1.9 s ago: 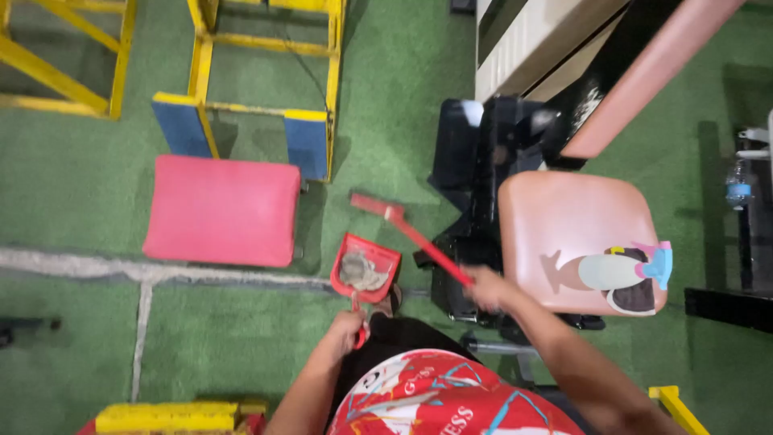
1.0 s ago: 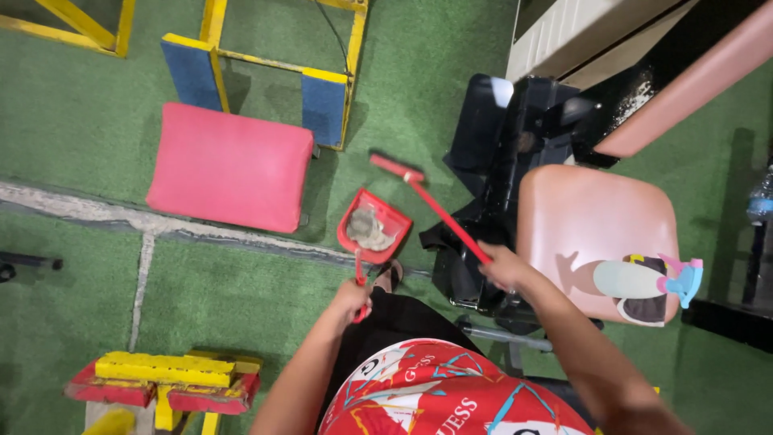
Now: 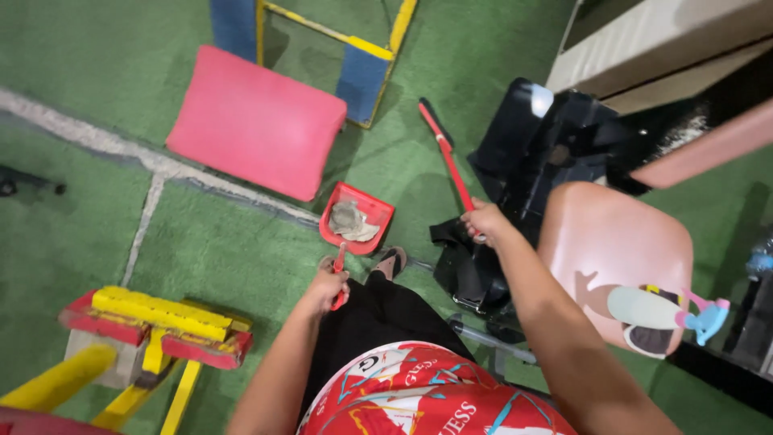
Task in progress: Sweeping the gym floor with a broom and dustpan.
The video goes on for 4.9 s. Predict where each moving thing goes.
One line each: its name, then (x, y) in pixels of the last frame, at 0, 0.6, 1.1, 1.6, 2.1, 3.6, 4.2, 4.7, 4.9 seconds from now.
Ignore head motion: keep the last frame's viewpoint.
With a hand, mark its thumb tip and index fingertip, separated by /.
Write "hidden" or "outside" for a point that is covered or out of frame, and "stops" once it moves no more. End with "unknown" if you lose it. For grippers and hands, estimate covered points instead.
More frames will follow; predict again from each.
red long-handled broom: (449, 161) (380, 222) (365, 233) (370, 213) (357, 293) (175, 330) (59, 243) outside outside
red long-handled dustpan: (355, 224) (328, 233) (318, 241) (318, 248) (307, 292) (191, 333) (83, 263) outside outside
left hand: (347, 271)/(341, 263) (346, 276)/(346, 283) (347, 281)/(348, 285) (354, 279)/(354, 279) (350, 326)/(349, 327) (233, 355)/(234, 357) (145, 301)/(148, 304) (23, 223)/(27, 222) outside
right hand: (464, 215)/(464, 208) (426, 282)/(422, 250) (411, 296)/(402, 267) (419, 269)/(415, 239) (438, 333)/(417, 300) (255, 353)/(238, 319) (146, 256)/(138, 239) (69, 169)/(70, 138) (53, 136)/(59, 107)

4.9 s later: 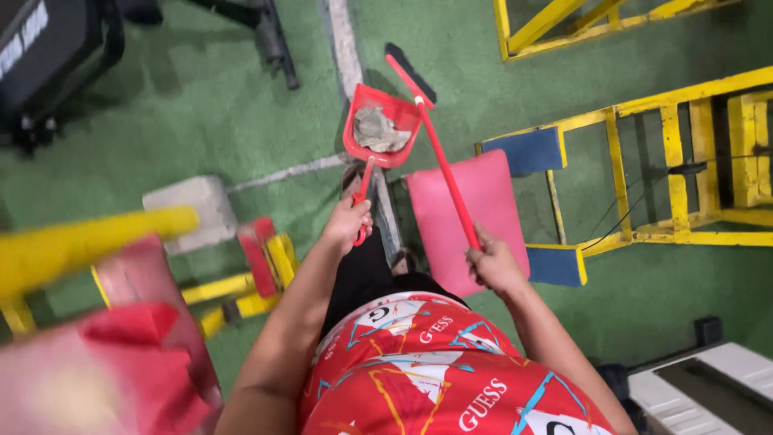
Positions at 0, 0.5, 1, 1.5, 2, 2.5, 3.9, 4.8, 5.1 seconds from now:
red long-handled broom: (440, 152) (494, 76) (404, 102) (413, 98) (455, 80) (372, 111) (398, 19) outside outside
red long-handled dustpan: (380, 133) (352, 81) (351, 77) (347, 69) (338, 63) (330, 78) (352, 39) outside outside
left hand: (369, 203)/(368, 192) (336, 130)/(332, 137) (333, 115)/(321, 90) (325, 116)/(331, 112) (303, 108)/(300, 112) (307, 119)/(315, 116) (311, 97)/(314, 99) (485, 17)/(484, 24) outside/(504, 7)
right hand: (468, 252)/(477, 222) (479, 126)/(481, 121) (432, 175)/(437, 164) (396, 166)/(400, 158) (468, 148)/(479, 137) (382, 173)/(390, 163) (419, 116)/(428, 85) outside outside

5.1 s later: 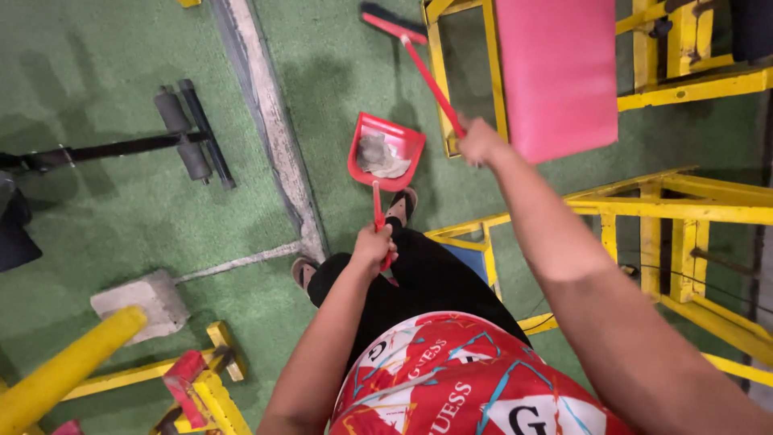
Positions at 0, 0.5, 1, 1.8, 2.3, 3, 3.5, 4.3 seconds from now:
red long-handled broom: (426, 77) (446, 190) (437, 164) (333, 61) outside outside (320, 1) outside
red long-handled dustpan: (384, 158) (382, 161) (385, 157) (298, 83) (256, 67) (246, 49) (254, 22) outside
left hand: (390, 225)/(389, 227) (402, 215)/(399, 218) (400, 216)/(398, 217) (315, 162)/(316, 166) (273, 129)/(276, 130) (267, 115)/(270, 120) (273, 97)/(273, 100) (288, 29)/(290, 34)
right hand: (460, 139)/(456, 115) (504, 269)/(496, 240) (476, 248)/(471, 220) (402, 155)/(393, 116) (335, 31)/(335, 7) (341, 8)/outside (405, 35)/(389, 15) outside

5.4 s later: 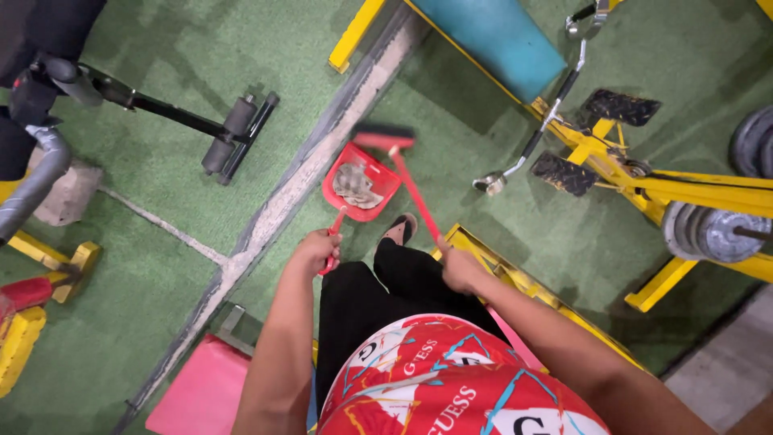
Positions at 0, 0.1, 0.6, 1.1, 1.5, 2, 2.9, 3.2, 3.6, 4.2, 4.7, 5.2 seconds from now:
red long-handled broom: (409, 185) (409, 210) (450, 147) (350, 192) (293, 116) outside outside outside outside outside outside outside
red long-handled dustpan: (360, 186) (358, 187) (350, 184) (306, 182) (234, 123) outside outside outside outside outside outside outside
left hand: (341, 236)/(341, 239) (340, 234)/(339, 239) (348, 235)/(345, 238) (291, 249)/(289, 255) (223, 213)/(228, 215) (191, 74)/(197, 76) outside outside outside outside outside outside
right hand: (451, 269)/(442, 237) (461, 277)/(447, 247) (463, 220)/(464, 188) (412, 274)/(409, 240) (341, 198)/(344, 184) outside outside outside outside outside outside outside

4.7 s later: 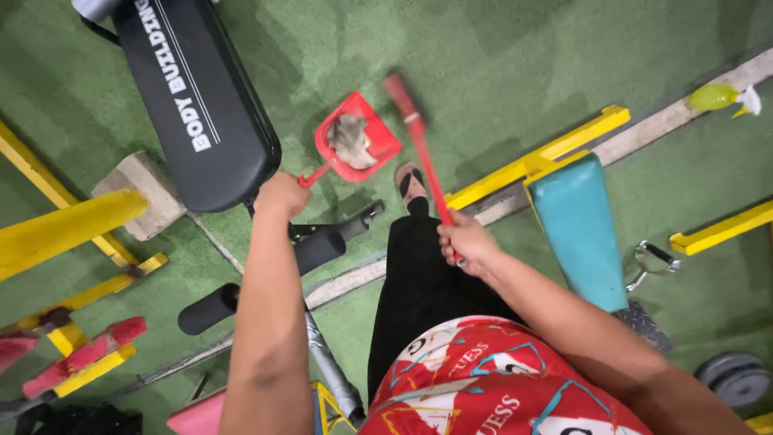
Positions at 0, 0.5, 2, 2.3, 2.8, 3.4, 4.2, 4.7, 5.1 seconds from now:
red long-handled broom: (426, 163) (449, 89) (383, 9) outside outside outside outside outside outside
red long-handled dustpan: (355, 140) (340, 141) (332, 70) (337, 63) (319, 28) outside outside outside outside
left hand: (305, 192)/(295, 190) (314, 207)/(304, 205) (372, 124)/(379, 137) (379, 116)/(385, 122) (354, 108)/(359, 117) outside outside outside outside
right hand: (440, 231)/(443, 209) (465, 171)/(466, 157) outside outside outside outside outside outside outside

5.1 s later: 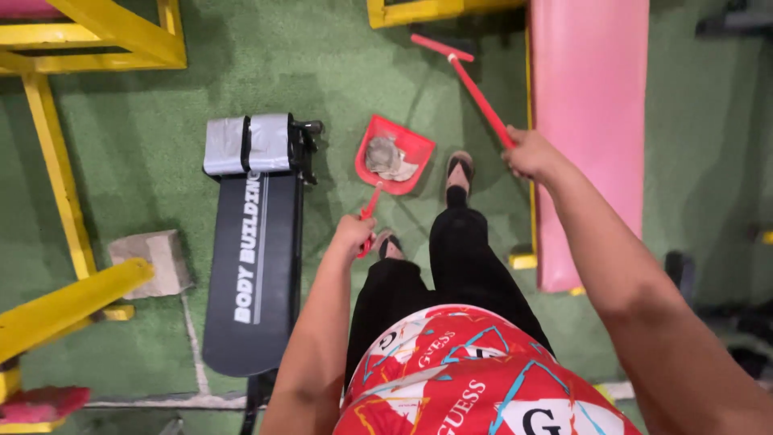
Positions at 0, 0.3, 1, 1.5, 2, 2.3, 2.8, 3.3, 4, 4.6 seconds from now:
red long-handled broom: (477, 97) (468, 109) (500, 85) (428, 85) (432, 153) (432, 134) (339, 49) outside outside outside
red long-handled dustpan: (393, 160) (408, 145) (418, 134) (399, 152) (383, 162) (359, 136) (325, 88) (293, 75) (287, 76) (286, 64)
left hand: (372, 220)/(372, 227) (409, 207)/(409, 217) (423, 198)/(423, 204) (412, 218)/(415, 222) (413, 204)/(417, 212) (396, 204)/(400, 211) (369, 141)/(373, 146) (346, 105)/(353, 111) (346, 106)/(350, 112) (352, 65)/(356, 72)
right hand: (505, 157)/(508, 126) (510, 177)/(513, 177) (546, 147)/(535, 119) (504, 115)/(480, 92) (505, 178)/(475, 161) (525, 153)/(501, 130) (419, 74)/(406, 53) outside outside outside

